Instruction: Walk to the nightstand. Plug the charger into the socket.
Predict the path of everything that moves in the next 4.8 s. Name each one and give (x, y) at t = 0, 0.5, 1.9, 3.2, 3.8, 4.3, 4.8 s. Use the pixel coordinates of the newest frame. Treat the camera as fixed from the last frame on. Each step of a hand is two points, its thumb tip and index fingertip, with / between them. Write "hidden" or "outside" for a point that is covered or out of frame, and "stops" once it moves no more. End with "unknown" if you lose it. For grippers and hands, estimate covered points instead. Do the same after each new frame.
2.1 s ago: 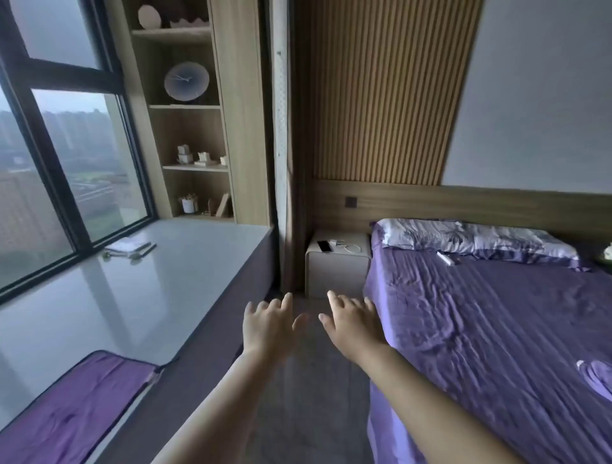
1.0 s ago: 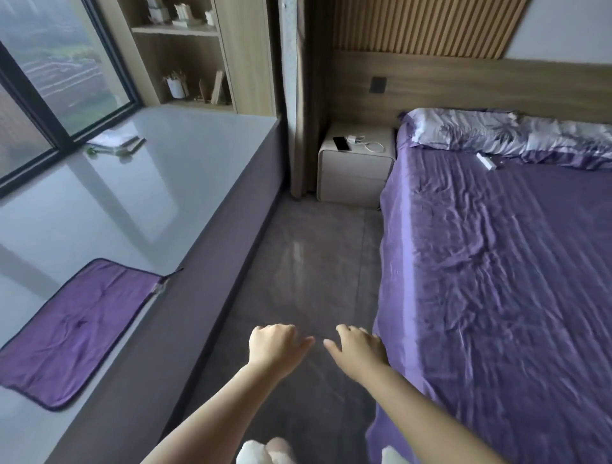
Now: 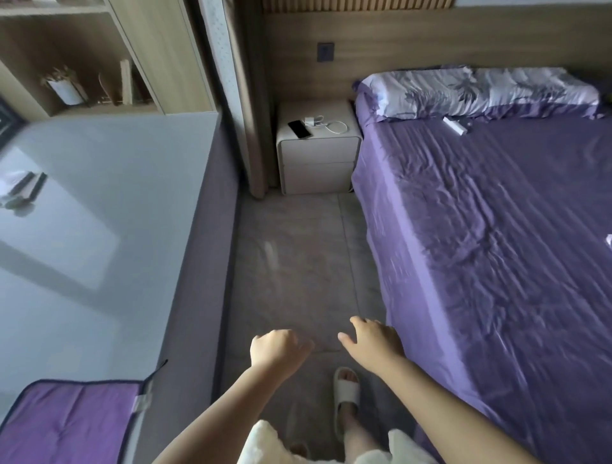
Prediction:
left hand: (307, 338)/(292, 351) (328, 264)/(315, 277) (329, 132)/(322, 141) (328, 89)/(324, 97) (317, 93)/(315, 100) (308, 120)/(308, 116) (315, 111)/(312, 109)
right hand: (340, 330)/(353, 324) (350, 255)/(360, 259) (341, 131)/(346, 136) (338, 85)/(341, 91) (325, 92)/(326, 95) (314, 115)/(313, 114) (316, 113)/(315, 110)

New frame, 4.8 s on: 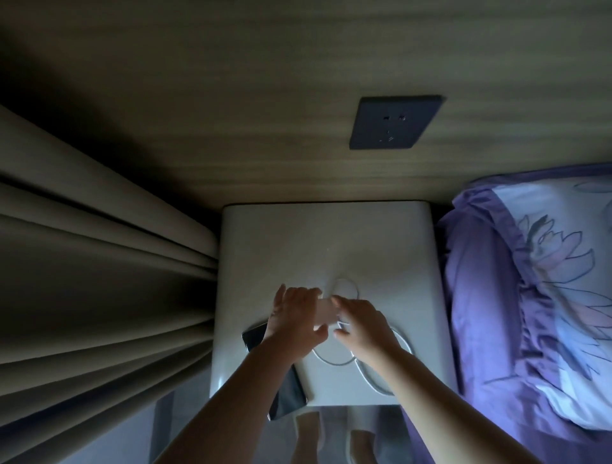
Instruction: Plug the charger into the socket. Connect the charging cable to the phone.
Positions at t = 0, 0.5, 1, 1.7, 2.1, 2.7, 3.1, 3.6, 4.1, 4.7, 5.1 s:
white charger plug: (326, 311) (370, 252) (370, 230) (385, 171) (390, 153) (390, 143) stops
white charging cable: (352, 359) (373, 370) (387, 368) (404, 395) (420, 381) (428, 373) (426, 371) (399, 350) (400, 306) (338, 279) (257, 235)
left hand: (327, 322)/(321, 288) (377, 266)/(344, 217) (357, 238)/(363, 230) (385, 239)/(401, 235) (390, 246)/(401, 237) (397, 251)/(419, 254) (395, 253)/(408, 251) (367, 293)/(375, 266) (362, 376)/(377, 383) (280, 309)/(305, 292) (288, 338)/(302, 333)
right hand: (332, 326)/(328, 292) (364, 266)/(374, 242) (366, 234)/(365, 237) (384, 165)/(379, 186) (394, 146)/(385, 166) (392, 132)/(390, 156) (394, 116)/(386, 151) (381, 359)/(371, 353) (437, 255)/(424, 249) (342, 317)/(334, 325) (312, 292)/(299, 301)

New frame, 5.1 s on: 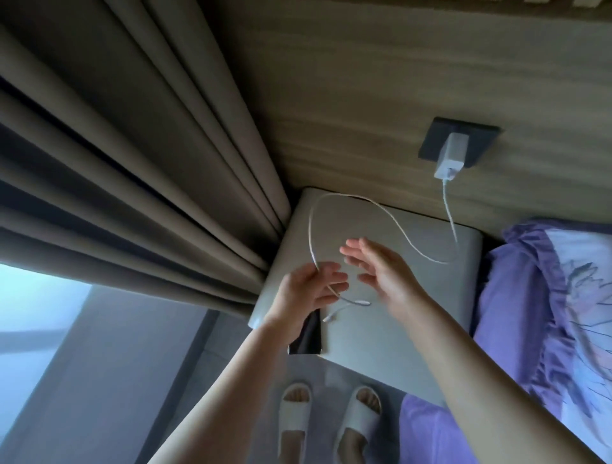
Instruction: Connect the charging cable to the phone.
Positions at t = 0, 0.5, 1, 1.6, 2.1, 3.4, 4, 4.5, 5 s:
white charging cable: (330, 195) (314, 231) (322, 263) (320, 253) (323, 253) (329, 244) (342, 250) (349, 251) (389, 275)
black smartphone: (308, 333) (308, 333) (308, 333) (308, 333) (300, 311) (308, 315) (314, 308) (316, 301) (317, 293)
left hand: (329, 269)/(340, 269) (284, 273)/(288, 274) (329, 333)/(335, 342) (320, 317)/(321, 326) (310, 327)/(285, 319) (305, 295)/(327, 300) (298, 291)/(338, 296) (298, 285)/(340, 290) (309, 264)/(348, 264)
right hand: (356, 243)/(345, 245) (317, 306)/(302, 316) (352, 336)/(354, 330) (327, 335)/(324, 316) (334, 327)/(327, 323) (320, 358)/(318, 362) (321, 355)/(317, 374) (321, 352)/(316, 368) (370, 326)/(350, 304)

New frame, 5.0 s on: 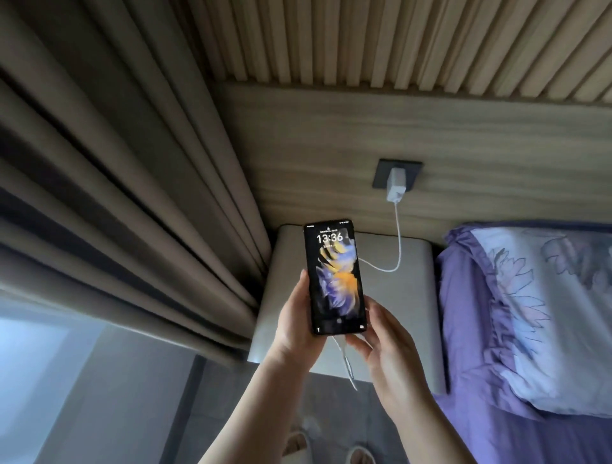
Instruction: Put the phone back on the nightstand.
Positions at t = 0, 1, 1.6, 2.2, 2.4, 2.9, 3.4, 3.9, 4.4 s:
white charging cable: (375, 267) (543, 377) hidden (552, 429) (540, 433) (495, 422) (385, 371) (354, 360) (346, 344)
black smartphone: (335, 277) hidden hidden hidden hidden hidden (390, 213) (344, 267) (326, 285)
right hand: (370, 305)/(351, 294) outside unknown

